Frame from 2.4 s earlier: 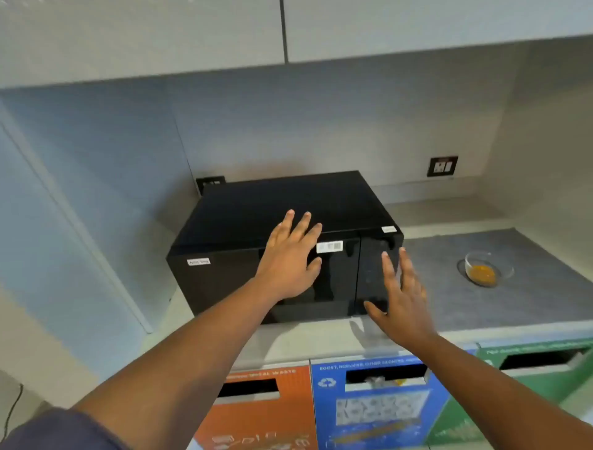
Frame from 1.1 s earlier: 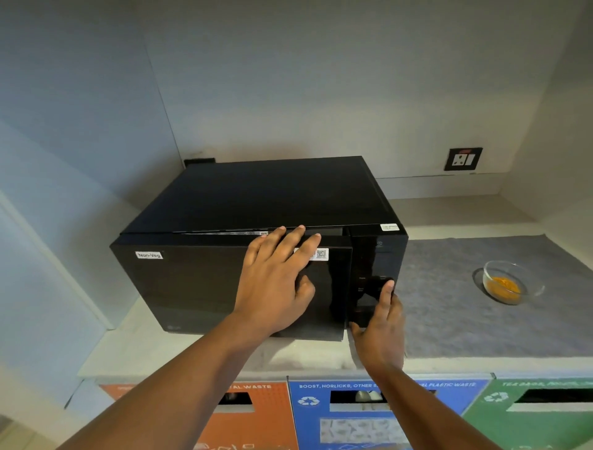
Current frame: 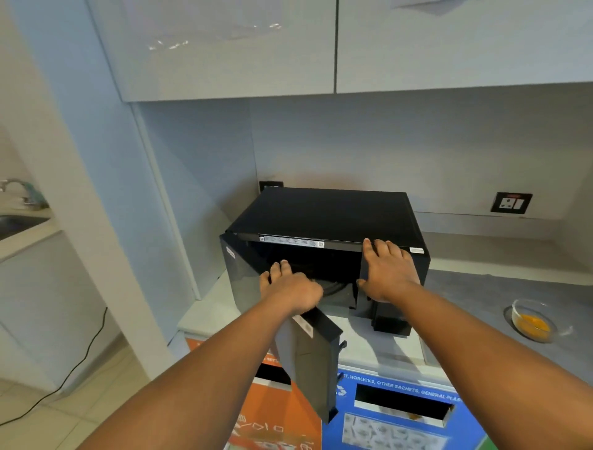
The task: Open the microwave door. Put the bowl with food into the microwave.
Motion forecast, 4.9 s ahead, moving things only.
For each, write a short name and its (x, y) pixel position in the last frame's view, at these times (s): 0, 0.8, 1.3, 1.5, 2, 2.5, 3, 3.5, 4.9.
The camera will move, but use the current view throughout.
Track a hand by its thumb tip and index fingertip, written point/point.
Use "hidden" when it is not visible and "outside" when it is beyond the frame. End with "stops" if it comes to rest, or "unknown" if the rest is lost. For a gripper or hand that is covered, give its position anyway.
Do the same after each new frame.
black microwave door: (283, 329) (182, 339) (174, 339) (173, 338) (196, 305) stops
small glass bowl with orange food: (536, 322) (536, 322) (536, 322) (536, 322) (536, 322) (536, 322) (536, 322) (538, 320) (381, 336)
left hand: (310, 288)/(298, 280) (228, 295)/(208, 248) (226, 291)/(212, 248) (225, 290)/(211, 248) (246, 277)/(238, 237) (390, 271)/(401, 230) (511, 300)/(505, 271) (506, 298)/(507, 299) (363, 319)/(378, 327)
right hand: (354, 278)/(367, 236) (344, 280)/(360, 235) (344, 280)/(360, 236) (345, 281)/(360, 236) (339, 273)/(355, 236) (458, 276)/(477, 247) (573, 313)/(590, 304) (584, 319)/(552, 320) (412, 336)/(393, 331)

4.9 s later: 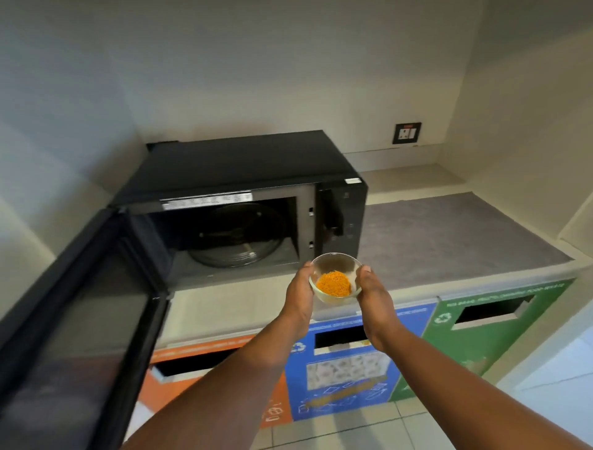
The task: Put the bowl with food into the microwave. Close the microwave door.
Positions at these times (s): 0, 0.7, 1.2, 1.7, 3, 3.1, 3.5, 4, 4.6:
black microwave door: (79, 334) (79, 334) (79, 334) (79, 334) (121, 351) (130, 350) (190, 327) (230, 270) (222, 249)
small glass bowl with orange food: (335, 279) (236, 241) (232, 226) (232, 225) (229, 219) (229, 219) (229, 219) hidden hidden
left hand: (313, 267)/(330, 271) (217, 237)/(230, 235) (218, 218)/(226, 213) (215, 219)/(223, 218) (135, 269)/(84, 230) (137, 267)/(89, 228) (174, 244)/(134, 219) (286, 216)/(275, 195) (282, 201)/(281, 178)
right hand: (364, 269)/(344, 271) (255, 223)/(249, 227) (245, 209)/(236, 217) (247, 206)/(242, 211) (302, 220)/(311, 184) (301, 220)/(311, 185) (303, 210)/(311, 185) (309, 187)/(316, 181) (318, 199)/(314, 178)

